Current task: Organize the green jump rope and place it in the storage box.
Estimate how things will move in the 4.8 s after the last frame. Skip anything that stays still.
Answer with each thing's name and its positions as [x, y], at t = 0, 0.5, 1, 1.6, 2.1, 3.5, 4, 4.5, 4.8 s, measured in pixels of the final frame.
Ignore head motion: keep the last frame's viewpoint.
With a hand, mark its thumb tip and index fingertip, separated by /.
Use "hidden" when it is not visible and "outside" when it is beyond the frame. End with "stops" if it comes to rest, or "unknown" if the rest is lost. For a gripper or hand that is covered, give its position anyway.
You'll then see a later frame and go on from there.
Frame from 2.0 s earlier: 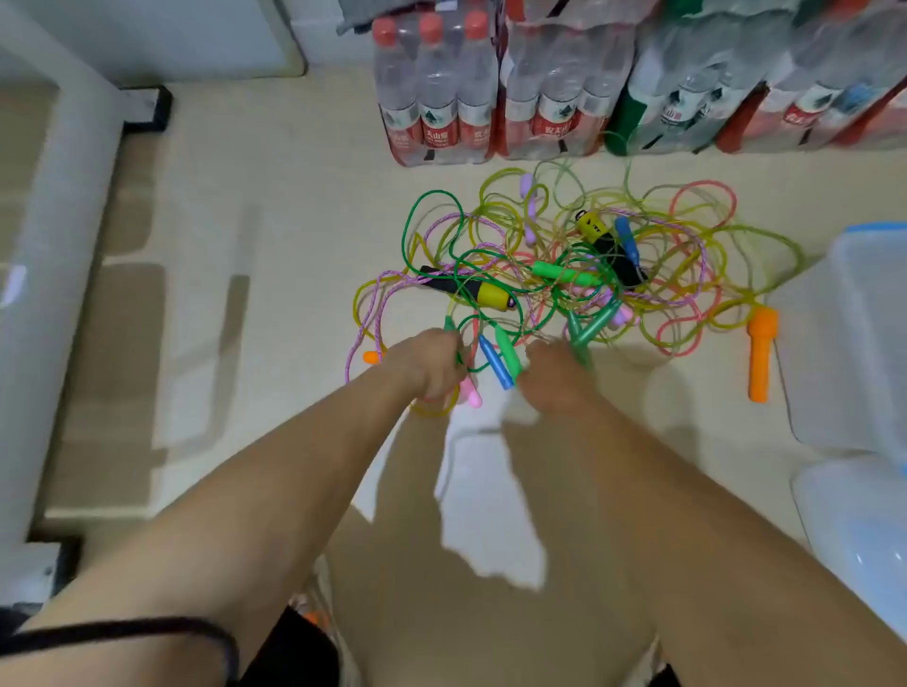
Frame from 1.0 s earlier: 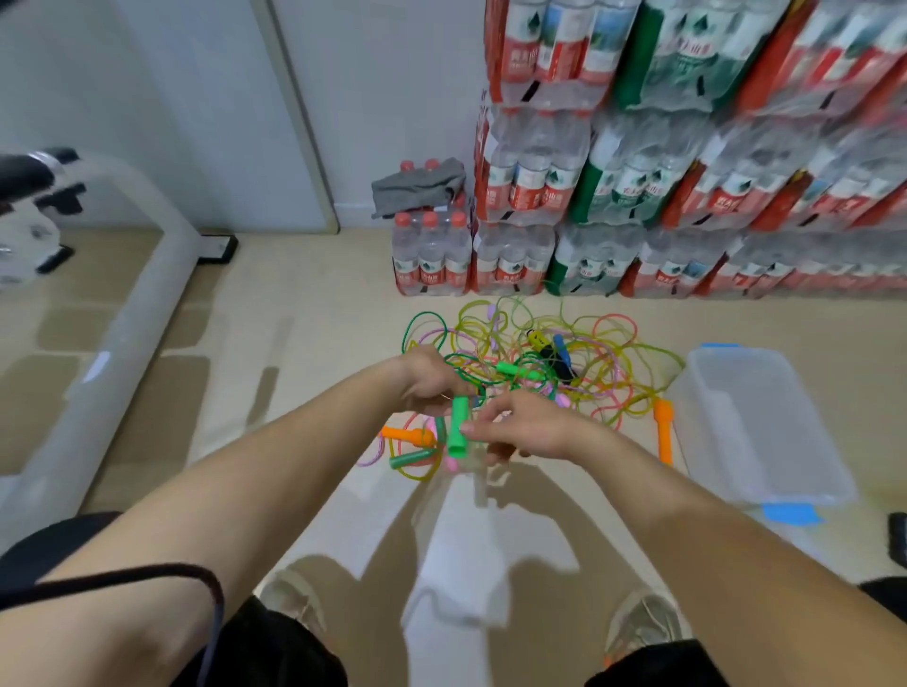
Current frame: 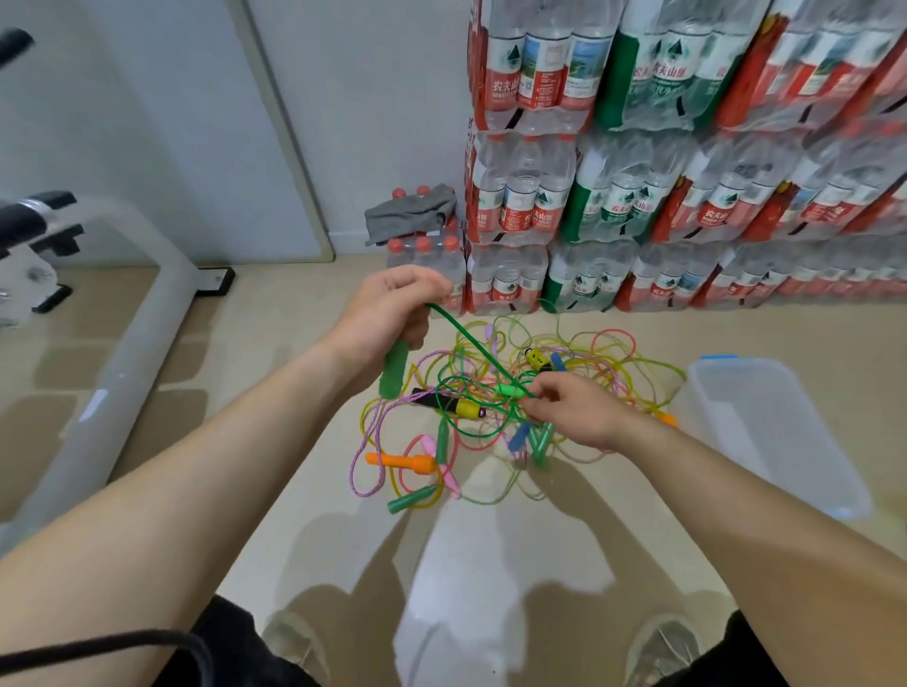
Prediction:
bright green jump rope: [468, 340] [494, 358] [455, 344] [484, 357] [493, 350] [481, 364] [479, 350] [441, 337] [476, 359]
left hand: [447, 292]/[446, 296] [513, 384]/[521, 408] [460, 290]/[474, 308] [452, 315]/[458, 344] [505, 353]/[505, 376] [488, 335]/[499, 385] [468, 296]/[481, 312] [414, 296]/[418, 302] [492, 327]/[478, 343]
right hand: [521, 401]/[543, 417] [547, 285]/[539, 297] [489, 411]/[466, 406] [515, 333]/[512, 343] [577, 267]/[546, 287] [533, 284]/[518, 293] [507, 401]/[480, 392] [520, 357]/[509, 358] [525, 301]/[515, 298]

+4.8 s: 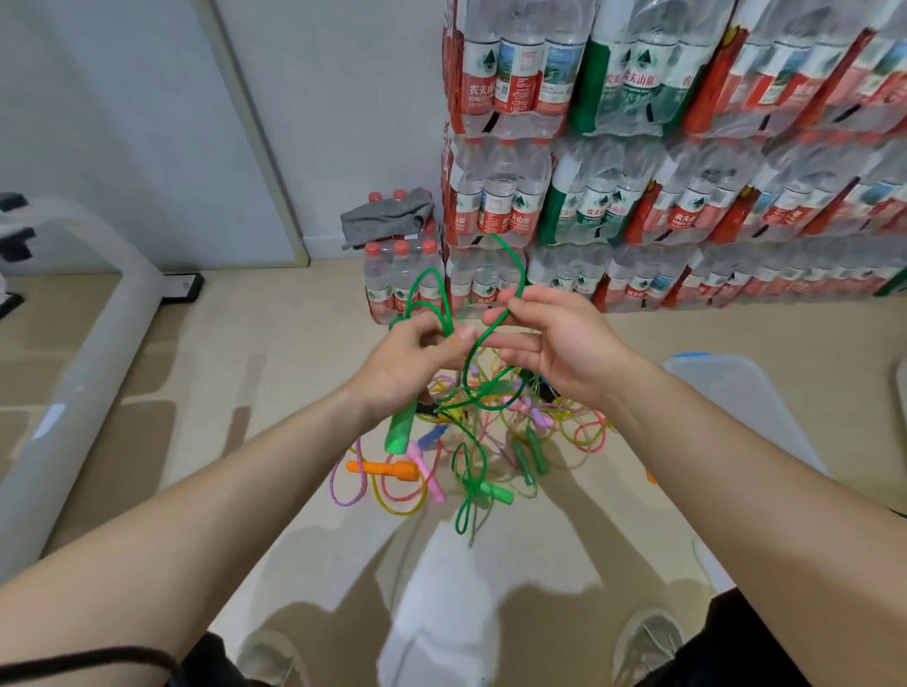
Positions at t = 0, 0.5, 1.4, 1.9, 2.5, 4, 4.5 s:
bright green jump rope: [461, 361] [464, 360] [406, 352] [414, 331] [392, 331] [449, 353] [450, 365]
left hand: [476, 328]/[462, 344] [463, 334]/[456, 347] [362, 301]/[354, 315] [398, 293]/[393, 307] [363, 273]/[357, 284] [433, 286]/[435, 283] [417, 351]/[424, 340]
right hand: [508, 302]/[498, 298] [518, 360]/[481, 351] [509, 337]/[503, 378] [521, 401]/[513, 387] [503, 398]/[501, 410] [457, 396]/[467, 402] [539, 310]/[533, 317]

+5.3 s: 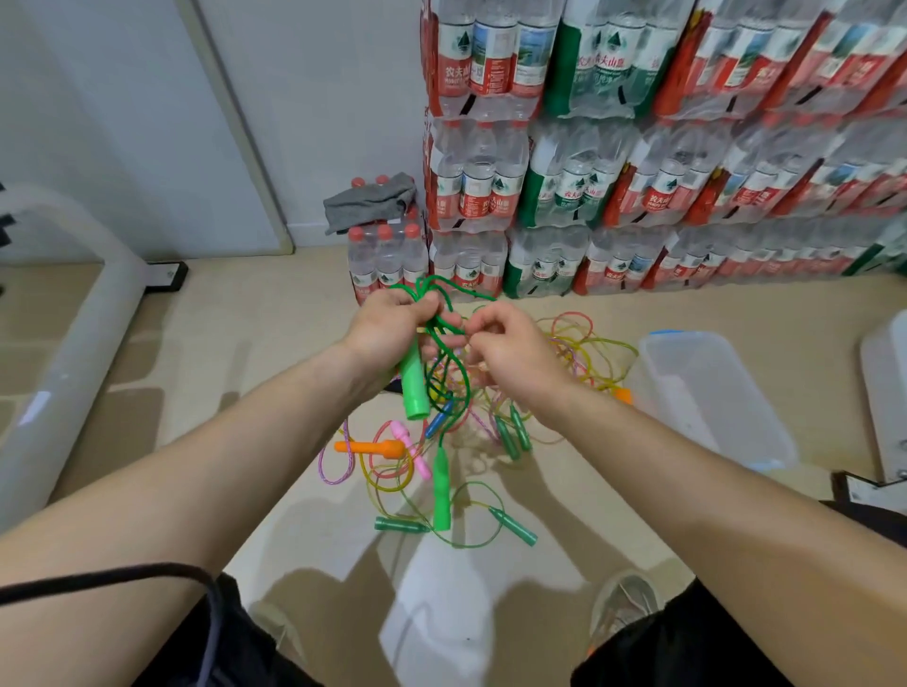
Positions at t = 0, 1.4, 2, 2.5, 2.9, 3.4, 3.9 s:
bright green jump rope: [429, 365] [450, 400] [434, 442] [439, 410] [456, 410] [445, 379] [434, 376]
left hand: [439, 296]/[448, 309] [489, 319]/[490, 354] [488, 417]/[498, 409] [467, 364]/[477, 391] [468, 360]/[495, 382] [442, 316]/[454, 336] [419, 313]/[447, 329]
right hand: [473, 342]/[471, 332] [471, 320]/[467, 340] [451, 357]/[457, 402] [461, 343]/[474, 343] [472, 340]/[493, 337] [493, 313]/[512, 340] [441, 341]/[461, 398]

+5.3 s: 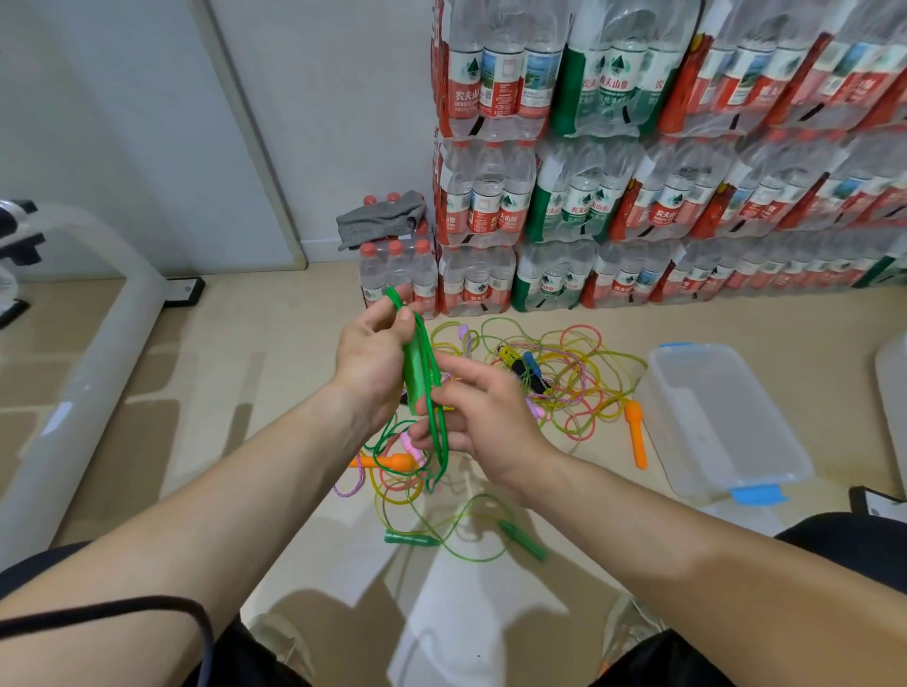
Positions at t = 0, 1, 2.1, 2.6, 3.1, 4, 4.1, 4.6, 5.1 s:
bright green jump rope: [424, 380] [434, 359] [452, 387] [452, 396] [446, 405] [455, 401] [457, 401] [454, 391] [457, 398]
left hand: [410, 315]/[416, 290] [430, 319]/[442, 298] [465, 392]/[474, 362] [465, 358]/[471, 366] [464, 360]/[467, 371] [462, 380]/[459, 377] [462, 379]/[461, 375] [453, 361]/[456, 334] [480, 387]/[469, 351]
right hand: [428, 401]/[420, 353] [456, 392]/[452, 401] [458, 347]/[466, 352] [466, 348]/[472, 360] [469, 350]/[477, 364] [476, 367]/[478, 373] [480, 369]/[482, 371] [485, 353]/[463, 346] [467, 361]/[470, 365]

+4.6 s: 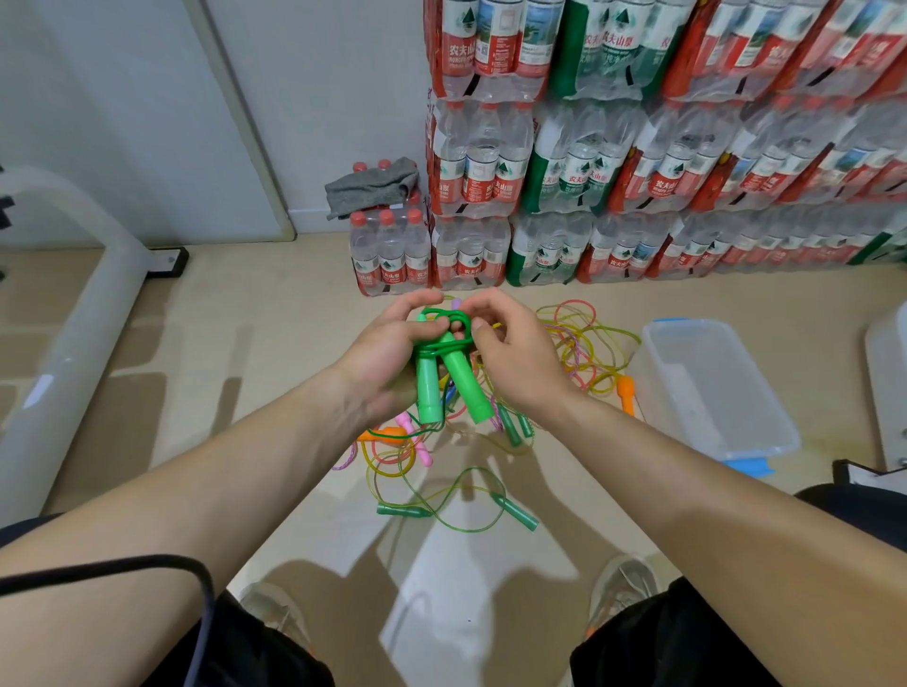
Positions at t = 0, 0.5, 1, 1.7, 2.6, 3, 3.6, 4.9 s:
bright green jump rope: [446, 361] [449, 369] [445, 380] [440, 365] [426, 356] [434, 359] [449, 359] [456, 354]
left hand: [445, 331]/[448, 302] [473, 357]/[463, 321] [469, 363]/[458, 329] [457, 373]/[456, 335] [436, 359]/[432, 340] [446, 358]/[442, 336] [452, 384]/[451, 366] [465, 373]/[441, 370]
right hand: [478, 323]/[456, 315] [460, 331]/[463, 335] [460, 348]/[463, 354] [467, 335]/[464, 338] [463, 337]/[461, 306] [461, 353]/[438, 333] [479, 303]/[480, 307] [541, 251]/[515, 283]

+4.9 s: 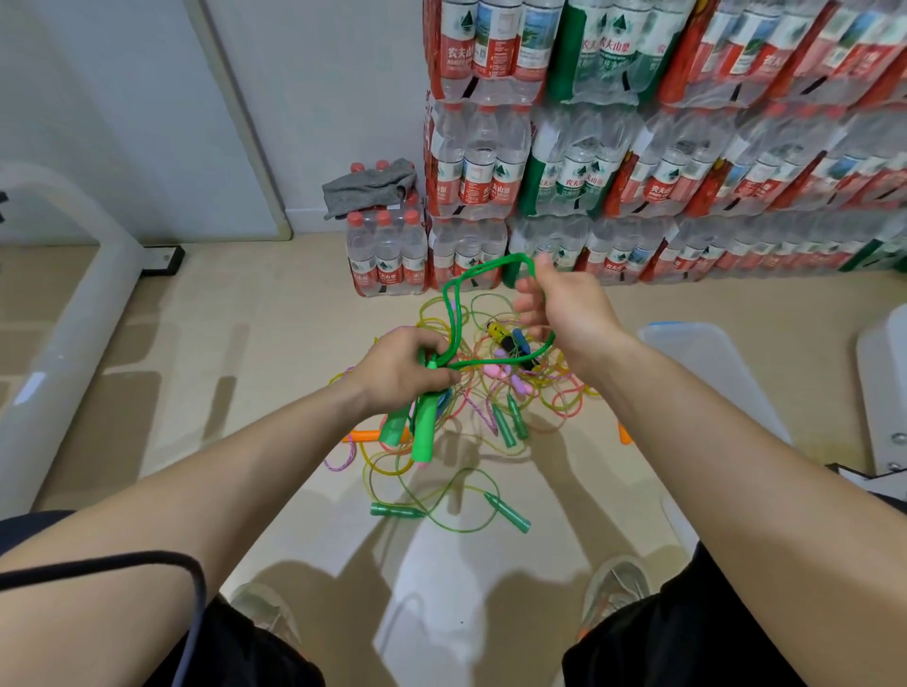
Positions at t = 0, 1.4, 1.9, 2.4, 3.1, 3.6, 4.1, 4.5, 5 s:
bright green jump rope: [451, 354] [445, 371] [456, 365] [453, 382] [441, 359] [436, 416] [446, 368] [428, 397] [423, 367]
left hand: [459, 374]/[436, 370] [444, 367]/[442, 360] [449, 374]/[433, 370] [446, 369]/[441, 363] [434, 360]/[429, 349] [455, 377]/[454, 376] [447, 374]/[439, 352] [408, 355]/[404, 343] [439, 323]/[435, 314]
right hand: [536, 253]/[511, 284] [466, 347]/[472, 375] [489, 277]/[502, 316] [468, 328]/[477, 371] [510, 294]/[525, 319] [444, 362]/[462, 400] [490, 323]/[510, 345] [504, 366]/[525, 386] [501, 345]/[501, 353]

